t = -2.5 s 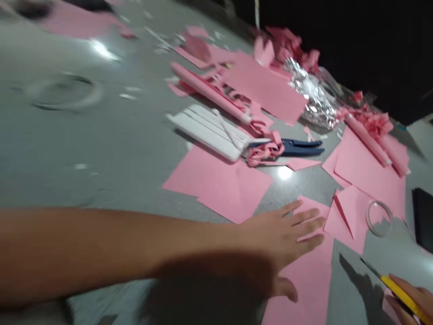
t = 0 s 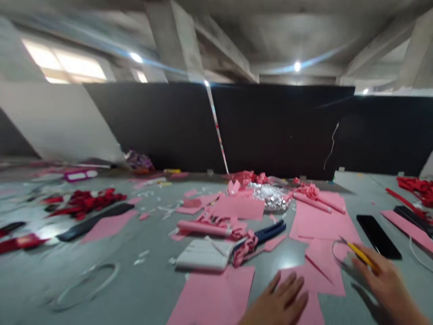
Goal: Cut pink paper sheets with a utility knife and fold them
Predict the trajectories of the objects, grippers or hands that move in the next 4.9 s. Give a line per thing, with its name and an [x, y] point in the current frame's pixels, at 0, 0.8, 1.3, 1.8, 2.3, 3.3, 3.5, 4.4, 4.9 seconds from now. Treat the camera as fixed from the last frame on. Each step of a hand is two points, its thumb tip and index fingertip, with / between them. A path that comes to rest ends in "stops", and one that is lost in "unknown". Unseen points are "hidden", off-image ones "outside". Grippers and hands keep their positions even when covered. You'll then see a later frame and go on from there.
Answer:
yellow utility knife: [361, 255] [386, 268] [396, 277] stops
stack of cut pink paper pieces: [306, 302] outside outside outside outside outside outside outside outside
small folded pink paper square: [325, 265] [325, 265] [321, 264] [315, 279] [315, 285] hidden hidden hidden hidden
left hand: outside/[312, 300] outside/[310, 299] outside/[297, 287] outside/[288, 284] outside/[293, 286] outside/[308, 306] outside/[310, 306] outside/[316, 316] outside
right hand: [355, 262]/[352, 250] [389, 271]/[383, 261] [328, 283]/[319, 267] [328, 308]/[312, 298] [330, 317]/[312, 304] outside/[304, 303] outside/[303, 301] outside/[305, 293] outside/[300, 312]

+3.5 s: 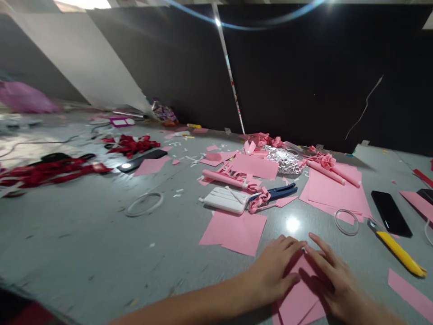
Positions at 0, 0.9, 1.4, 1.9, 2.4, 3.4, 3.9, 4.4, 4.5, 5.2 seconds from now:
stack of cut pink paper pieces: [299, 293] [303, 297] [306, 287] [283, 245] [305, 276] [306, 261] [305, 253] [233, 233] [228, 241] [227, 243]
left hand: [298, 278]/[311, 251] [295, 290]/[315, 260] [292, 282]/[311, 276] [283, 233]/[287, 232] [293, 266]/[295, 264] [296, 253]/[300, 251] [290, 239]/[294, 239] [228, 219]/[232, 205] [219, 228]/[227, 212] [225, 239]/[230, 229]
right hand: [320, 272]/[306, 248] [315, 276]/[308, 242] [315, 283]/[302, 254] [320, 259]/[312, 243] [330, 261]/[323, 234] [322, 259]/[310, 253] [314, 265]/[309, 252] [322, 255]/[313, 252] stops

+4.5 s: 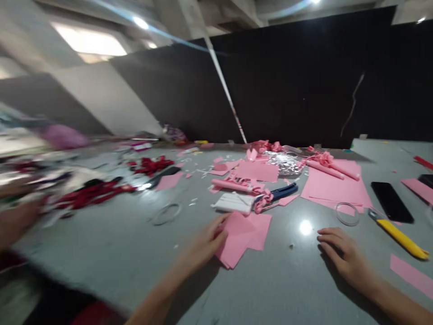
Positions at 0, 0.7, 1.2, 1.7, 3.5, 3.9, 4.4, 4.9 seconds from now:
stack of cut pink paper pieces: [234, 239] [234, 240] [234, 235] [235, 234] [227, 234] stops
large pink paper sheet: [334, 187] [334, 187] [334, 187] [334, 187] [336, 184] [334, 136] [325, 214] [314, 250]
left hand: [226, 229]/[232, 215] [232, 239]/[236, 230] [230, 254]/[242, 240] [225, 253]/[241, 236] [321, 200]/[324, 193] [317, 130]/[314, 129] [303, 254]/[315, 249] [304, 289]/[299, 296]
right hand: [320, 244]/[313, 242] [320, 243]/[313, 240] [319, 243]/[312, 241] [319, 243]/[313, 240] [317, 243]/[310, 242] [318, 241]/[311, 241] [341, 219]/[326, 224] [330, 224]/[325, 213]

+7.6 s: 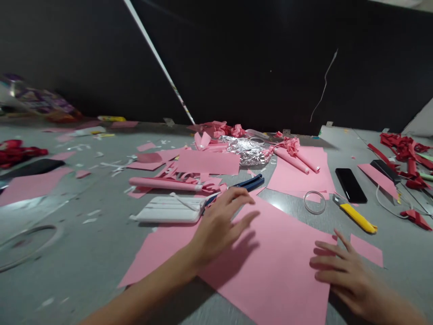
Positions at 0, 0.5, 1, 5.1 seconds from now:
large pink paper sheet: [272, 262] [265, 246] [269, 258] [281, 253]
left hand: [254, 213]/[254, 210] [295, 279]/[283, 291] [270, 248]/[280, 238] unknown
right hand: [333, 276]/[313, 280] [334, 258]/[324, 242] [307, 270]/[291, 262] [279, 211]/[274, 198]

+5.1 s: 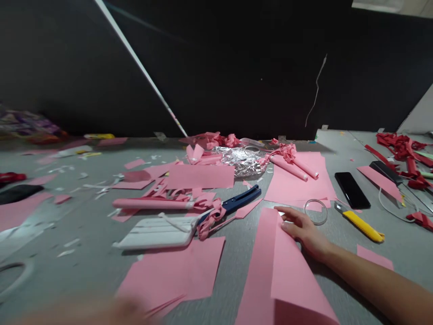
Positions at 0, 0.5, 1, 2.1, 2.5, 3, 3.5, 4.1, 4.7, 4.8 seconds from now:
large pink paper sheet: [284, 273] [279, 267] [280, 269] [285, 261] [250, 260] [261, 252] [266, 248] [261, 252] [257, 247] [258, 245]
right hand: [280, 225]/[274, 210] [276, 235]/[274, 209] [274, 227]/[280, 238] [283, 205]/[286, 219] [353, 140]/[339, 183] [298, 193]/[294, 213] [307, 189]/[296, 190] [309, 181]/[298, 187] [329, 174]/[309, 174] [319, 180]/[304, 174]

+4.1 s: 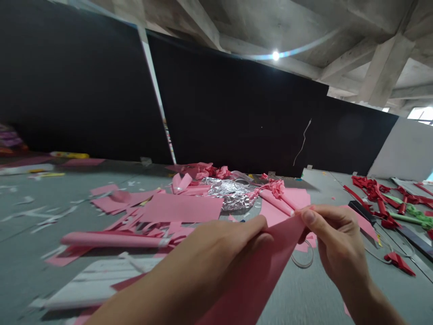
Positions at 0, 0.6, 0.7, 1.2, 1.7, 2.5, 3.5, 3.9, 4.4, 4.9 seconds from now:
large pink paper sheet: [260, 275] [257, 271] [257, 270] [259, 269] [260, 270] [260, 274] [256, 271] [257, 268] [259, 266] [258, 263]
left hand: [262, 236]/[245, 261] [249, 241]/[251, 258] [248, 243]/[250, 258] [252, 242]/[249, 261] [248, 243]/[248, 265] [259, 235]/[247, 249] [243, 240]/[246, 254] [247, 236]/[250, 250] [248, 233]/[252, 247] [251, 223]/[248, 242]
right hand: [300, 211]/[292, 216] [312, 205]/[300, 205] [307, 210]/[296, 206] [302, 212]/[300, 211] [304, 211]/[297, 214] [293, 211]/[290, 228] [299, 206]/[297, 225] [302, 200]/[293, 220] [302, 200]/[286, 216] [289, 214]/[274, 232]

